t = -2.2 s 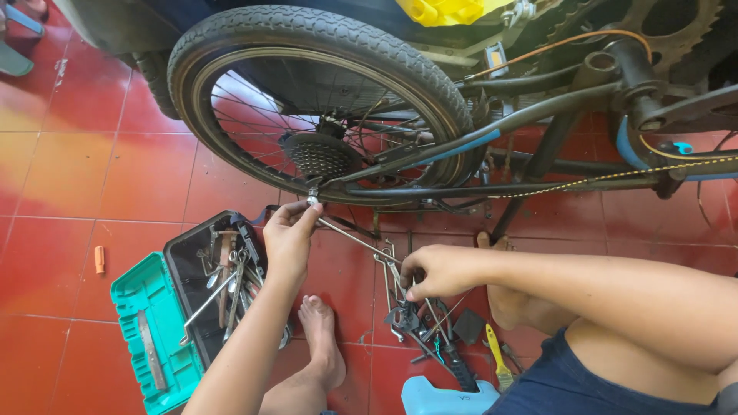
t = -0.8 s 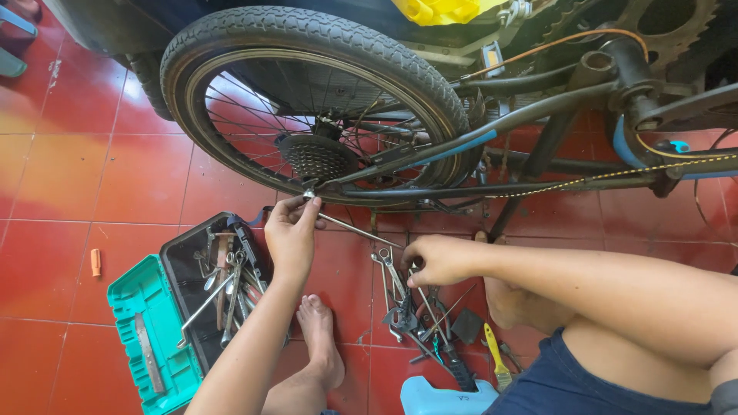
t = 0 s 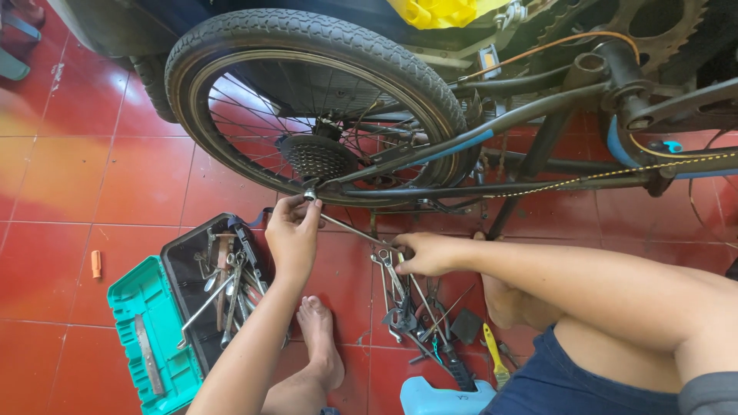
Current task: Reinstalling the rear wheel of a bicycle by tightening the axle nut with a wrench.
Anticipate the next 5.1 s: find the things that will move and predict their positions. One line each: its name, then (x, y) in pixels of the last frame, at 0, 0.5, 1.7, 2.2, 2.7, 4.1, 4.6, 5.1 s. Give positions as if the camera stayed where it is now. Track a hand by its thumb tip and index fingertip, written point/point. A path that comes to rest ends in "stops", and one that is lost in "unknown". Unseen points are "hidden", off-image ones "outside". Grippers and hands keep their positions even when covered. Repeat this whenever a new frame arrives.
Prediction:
long silver offset ring wrench: (361, 233) (368, 232) (365, 228) (365, 222) (360, 230) (363, 235) (369, 214) (368, 225)
right hand: (396, 265)/(396, 247) (411, 249)/(412, 240) (410, 248)/(416, 240) (415, 239)/(420, 234) (406, 257)/(409, 243) (406, 257)/(414, 258) (408, 219)/(424, 233) (410, 240)/(425, 245)

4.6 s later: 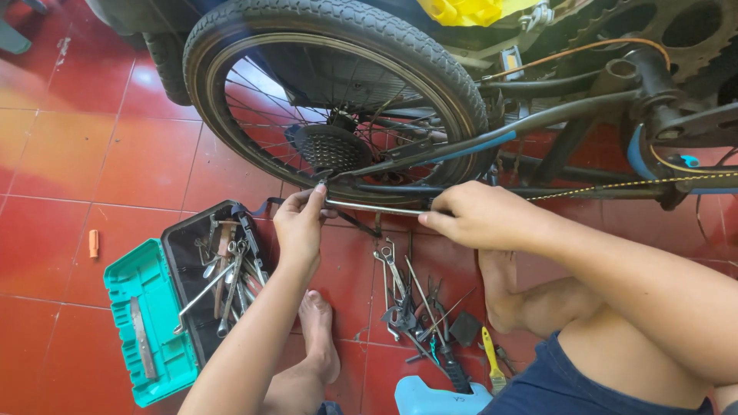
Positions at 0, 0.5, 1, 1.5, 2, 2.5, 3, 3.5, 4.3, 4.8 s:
long silver offset ring wrench: (383, 209) (379, 221) (380, 221) (381, 217) (373, 216) (389, 199) (390, 208) (385, 212) (374, 223) (376, 226)
left hand: (322, 187)/(321, 190) (328, 189)/(322, 189) (327, 197)/(322, 187) (331, 192)/(323, 184) (324, 194)/(329, 194) (333, 188)/(339, 193) (337, 189)/(336, 189) (327, 192)/(328, 190) (335, 189)/(323, 182) (327, 194)/(321, 188)
right hand: (425, 216)/(438, 232) (421, 238)/(435, 245) (430, 243)/(440, 247) (429, 237)/(432, 233) (417, 235)/(403, 222) (434, 197)/(433, 194) (440, 211)/(439, 208) (435, 217)/(429, 209) (430, 248)/(420, 233) (420, 247)/(427, 240)

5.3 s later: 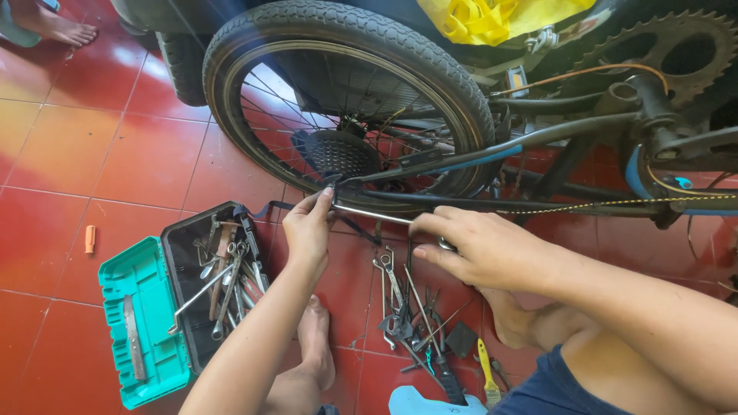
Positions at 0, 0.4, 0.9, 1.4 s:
long silver offset ring wrench: (386, 218) (381, 225) (373, 235) (386, 225)
right hand: (420, 250)/(414, 234) (429, 268)/(431, 257) (419, 294)/(424, 274) (425, 270)/(431, 260)

